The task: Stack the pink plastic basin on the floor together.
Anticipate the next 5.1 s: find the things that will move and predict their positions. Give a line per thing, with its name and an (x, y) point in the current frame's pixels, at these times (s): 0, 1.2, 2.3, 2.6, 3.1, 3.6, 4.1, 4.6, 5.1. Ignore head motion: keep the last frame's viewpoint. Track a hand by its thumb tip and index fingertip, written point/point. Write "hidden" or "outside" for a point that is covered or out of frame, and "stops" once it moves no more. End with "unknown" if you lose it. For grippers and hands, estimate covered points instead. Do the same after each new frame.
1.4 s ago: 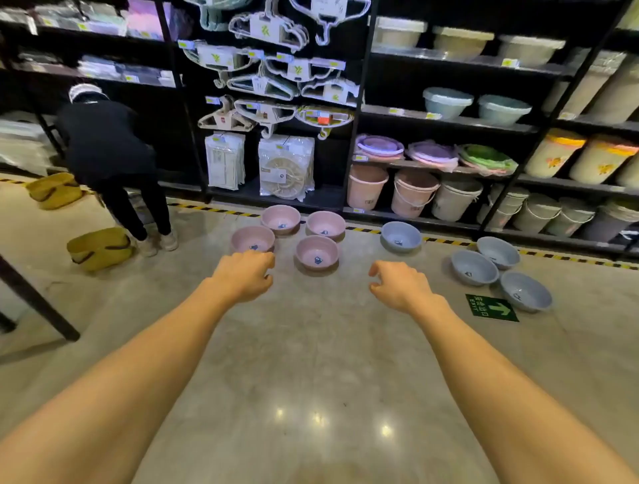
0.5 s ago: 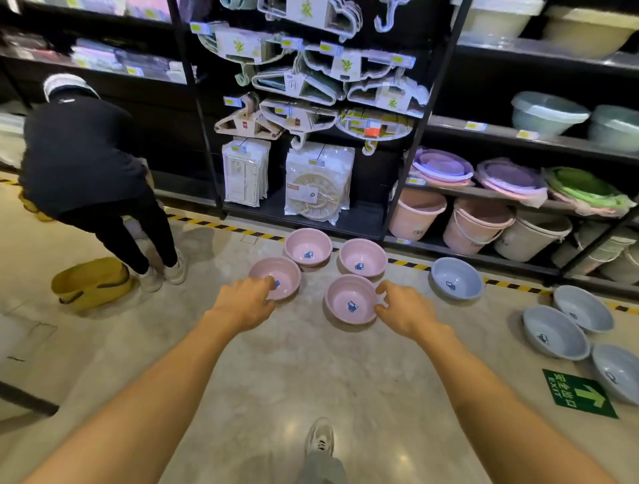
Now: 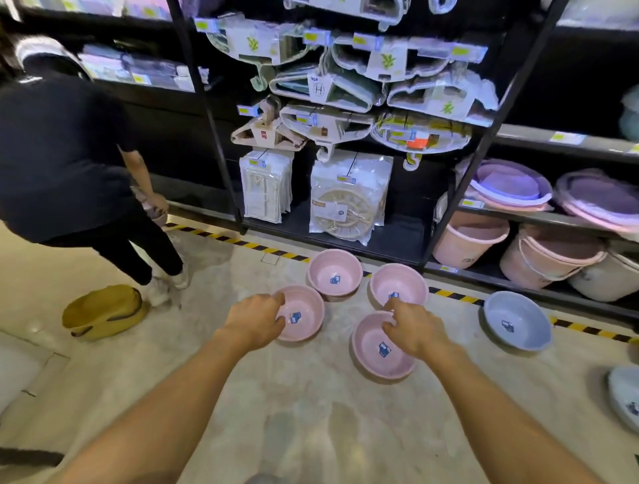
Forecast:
pink plastic basin: (298, 313) (295, 310) (306, 270) (328, 261) (337, 273) (335, 275) stops
left hand: (284, 314)/(281, 299) (274, 306)/(269, 300) (277, 270)/(274, 266) (299, 257)/(295, 256) (313, 267)/(308, 265) (311, 273)/(308, 274) (348, 283)/(348, 282) (363, 324)/(358, 322) (360, 327)/(358, 327)
right hand: (384, 321)/(385, 306) (323, 305)/(330, 301) (333, 273)/(336, 268) (352, 265)/(357, 262) (361, 276)/(363, 276) (358, 278)/(361, 281) (384, 284)/(391, 284) (415, 352)/(423, 356) (410, 366)/(414, 371)

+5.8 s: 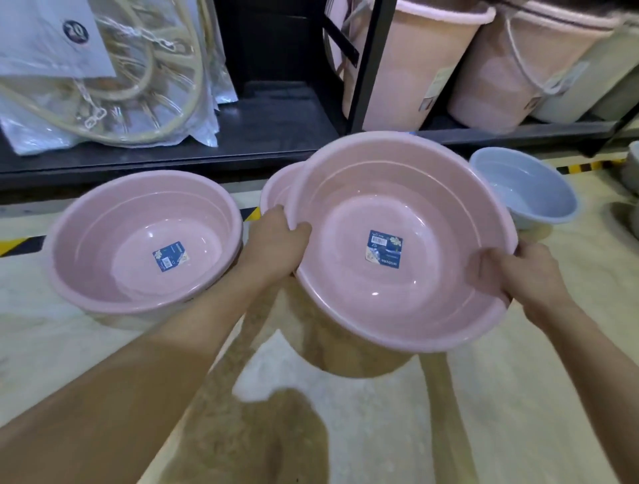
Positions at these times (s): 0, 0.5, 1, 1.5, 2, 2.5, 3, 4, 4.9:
pink plastic basin: (399, 242) (350, 143) (340, 188) (329, 224) (330, 227) (332, 188) (203, 145) (169, 254) (183, 243)
left hand: (300, 225)/(303, 229) (258, 122)/(251, 133) (273, 174)/(267, 185) (269, 206)/(251, 215) (270, 208)/(255, 220) (256, 170)/(243, 186) (78, 129)/(67, 153) (62, 264)/(41, 279) (87, 245)/(79, 252)
right hand: (488, 255)/(487, 253) (437, 142)/(443, 138) (413, 179)/(418, 174) (392, 211)/(397, 216) (387, 215)/(395, 220) (394, 172)/(399, 178) (291, 118)/(296, 123) (230, 210)/(240, 209) (248, 206)/(247, 206)

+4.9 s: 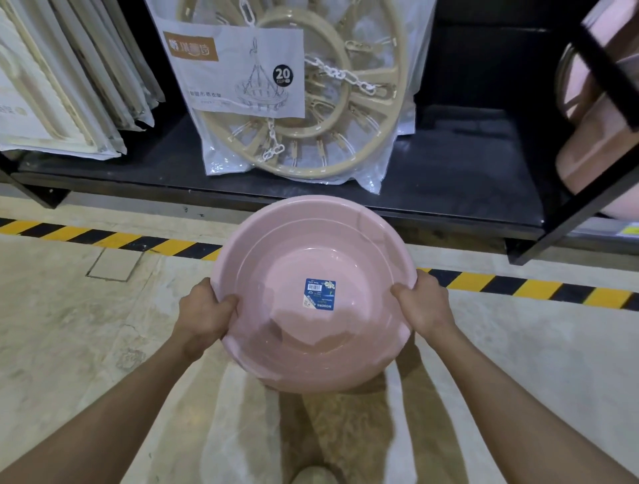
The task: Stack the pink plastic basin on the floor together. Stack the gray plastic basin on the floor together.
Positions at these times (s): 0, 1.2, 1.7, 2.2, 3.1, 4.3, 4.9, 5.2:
pink plastic basin: (315, 293) (570, 378) (578, 378) (576, 386) (576, 386) hidden hidden hidden
left hand: (235, 295)/(227, 295) (530, 328)/(513, 319) (549, 317)/(519, 278) unknown
right hand: (398, 288)/(395, 284) outside outside unknown

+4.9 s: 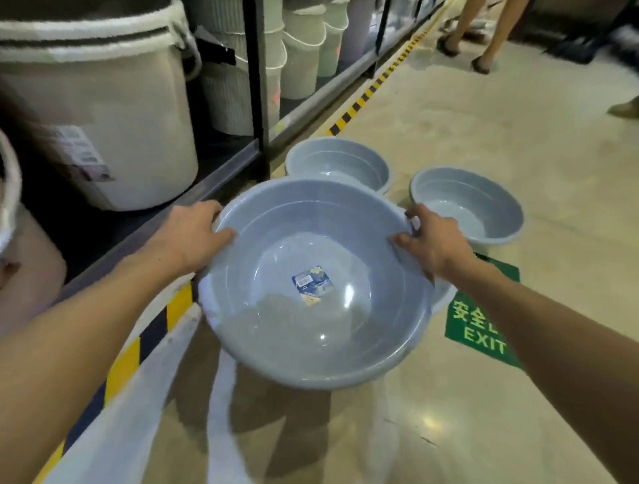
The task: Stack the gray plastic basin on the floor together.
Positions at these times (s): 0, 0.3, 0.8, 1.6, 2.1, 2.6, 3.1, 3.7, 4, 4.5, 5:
gray plastic basin: (316, 281) (398, 236) (401, 238) (387, 265) (389, 259) (443, 167) outside (594, 37) (528, 148) (486, 195) (491, 191)
left hand: (235, 228)/(224, 223) (328, 190)/(316, 184) (341, 196)/(331, 195) (331, 239)/(320, 241) (334, 273)/(334, 261) (358, 194)/(358, 177) outside (537, 80)/(524, 69) (481, 180)/(478, 167) (443, 218)/(438, 213) (451, 212)/(433, 209)
right hand: (392, 234)/(403, 216) (465, 200)/(472, 190) (458, 210)/(463, 206) (440, 248)/(450, 249) (432, 289)/(437, 278) (506, 226)/(505, 209) outside (638, 80)/(618, 76) (562, 171)/(547, 166) (512, 216)/(507, 202) (512, 210)/(506, 194)

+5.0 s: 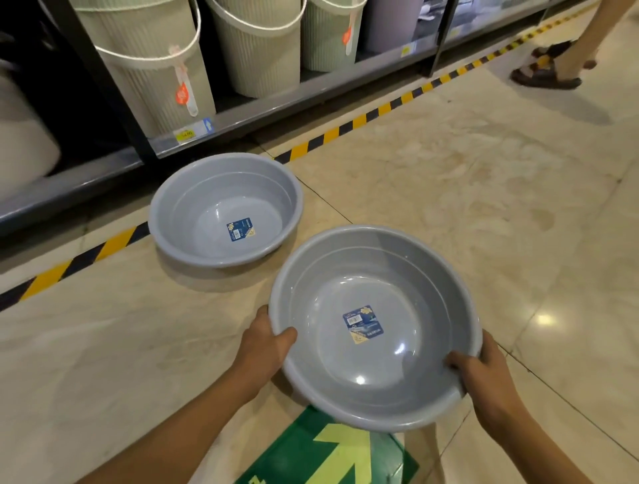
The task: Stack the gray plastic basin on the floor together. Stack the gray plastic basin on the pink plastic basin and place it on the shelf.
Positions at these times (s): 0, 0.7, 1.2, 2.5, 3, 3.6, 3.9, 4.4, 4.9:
gray plastic basin: (374, 327) (140, 102) (132, 173) (259, 55) stops
left hand: (298, 334)/(290, 314) (157, 168)/(160, 158) (132, 210)/(130, 204) (406, 164)/(391, 145) unknown
right hand: (444, 361)/(454, 325) (347, 162)/(349, 139) (277, 195)/(283, 184) (451, 161)/(467, 155) unknown

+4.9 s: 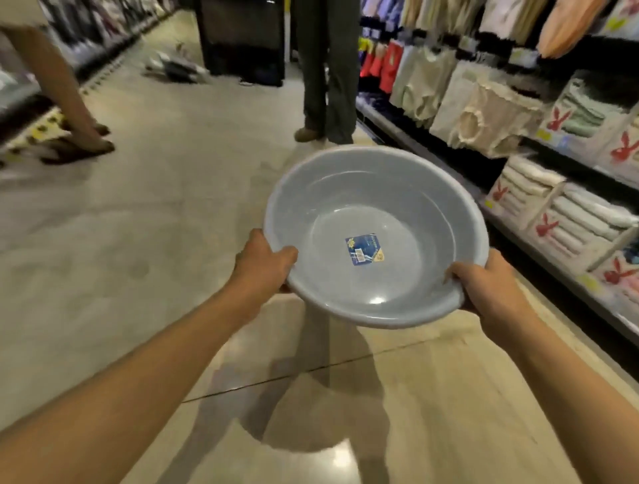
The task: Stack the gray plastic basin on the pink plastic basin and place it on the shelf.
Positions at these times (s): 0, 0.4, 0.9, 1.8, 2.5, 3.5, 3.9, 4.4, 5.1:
gray plastic basin: (376, 237) outside outside outside hidden hidden hidden hidden hidden
left hand: (290, 252)/(283, 236) outside unknown
right hand: (448, 276)/(446, 251) outside outside outside unknown

